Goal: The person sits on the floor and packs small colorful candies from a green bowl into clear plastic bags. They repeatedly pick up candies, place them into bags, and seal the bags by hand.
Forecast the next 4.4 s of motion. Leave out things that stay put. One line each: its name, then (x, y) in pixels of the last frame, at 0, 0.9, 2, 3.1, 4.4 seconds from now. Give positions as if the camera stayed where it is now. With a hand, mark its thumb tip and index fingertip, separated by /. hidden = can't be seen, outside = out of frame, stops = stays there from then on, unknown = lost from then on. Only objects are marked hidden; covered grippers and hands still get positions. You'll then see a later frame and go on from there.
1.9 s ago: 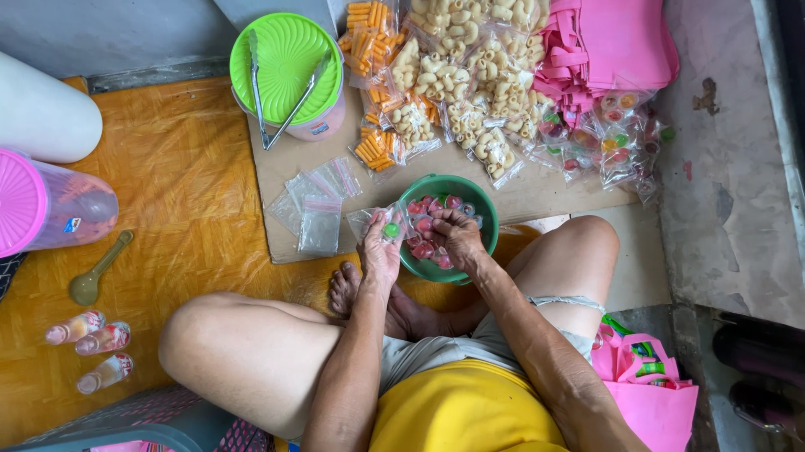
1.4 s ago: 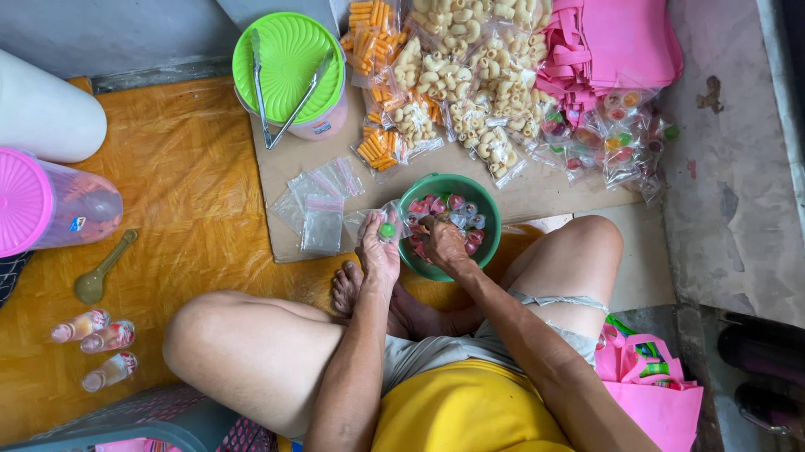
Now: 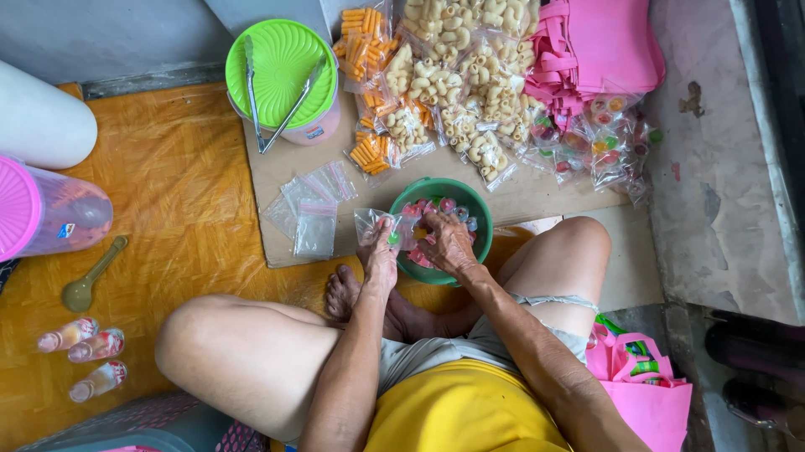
clear zip bag with colorful candies: (384, 231) (398, 233) (433, 245) stops
small red jelly candy: (410, 231) (388, 226) (423, 259) (425, 257) hidden
left hand: (391, 218)/(383, 221) (409, 226)/(399, 221) (425, 230)/(426, 233) (429, 229)/(426, 234) (429, 236)/(427, 234)
right hand: (419, 244)/(422, 228) (427, 240)/(417, 240) (445, 228)/(450, 221) (445, 229)/(453, 219) (436, 238)/(446, 226)

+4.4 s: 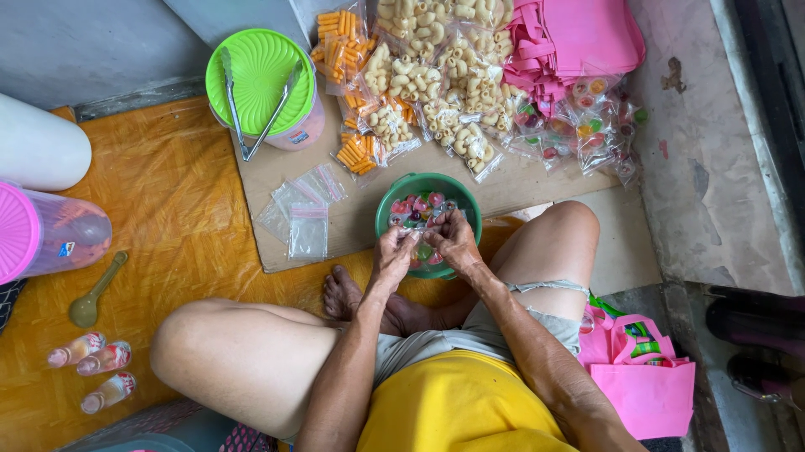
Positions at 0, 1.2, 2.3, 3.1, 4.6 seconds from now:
clear zip bag with colorful candies: (423, 247) (427, 244) (590, 87) stops
clear zip bag: hidden hidden hidden (304, 226) (409, 221)
left hand: (418, 233)/(416, 231) (416, 226)/(417, 230) (334, 223)/(326, 231) (325, 211)/(304, 223) (428, 241)/(403, 242)
right hand: (424, 235)/(434, 222) (438, 228)/(445, 218) (576, 165)/(574, 163) (496, 214)/(496, 211) (436, 224)/(429, 211)

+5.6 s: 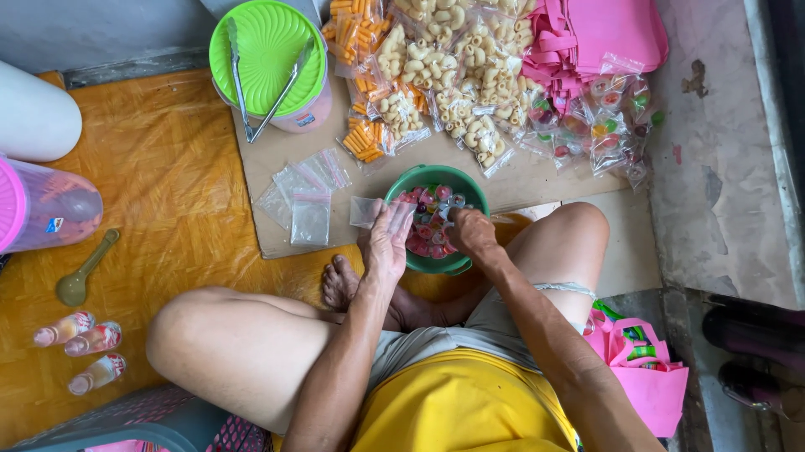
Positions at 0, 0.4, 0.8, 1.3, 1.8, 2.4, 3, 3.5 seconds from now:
small pink jelly candy: hidden hidden hidden hidden (422, 231) (417, 226) (411, 224) (407, 223)
left hand: (389, 206)/(386, 199) (390, 208)/(388, 203) (397, 209)/(391, 207) (398, 213)/(389, 213) (392, 207)/(381, 215) (389, 212)/(380, 217) (403, 208)/(390, 209) (405, 210)/(390, 201)
right hand: (445, 228)/(446, 220) (438, 242)/(449, 231) (433, 246)/(437, 233) (427, 251)/(416, 235) (416, 239)/(419, 223) (410, 234)/(418, 220) (410, 230)/(413, 215) (426, 214)/(410, 206)

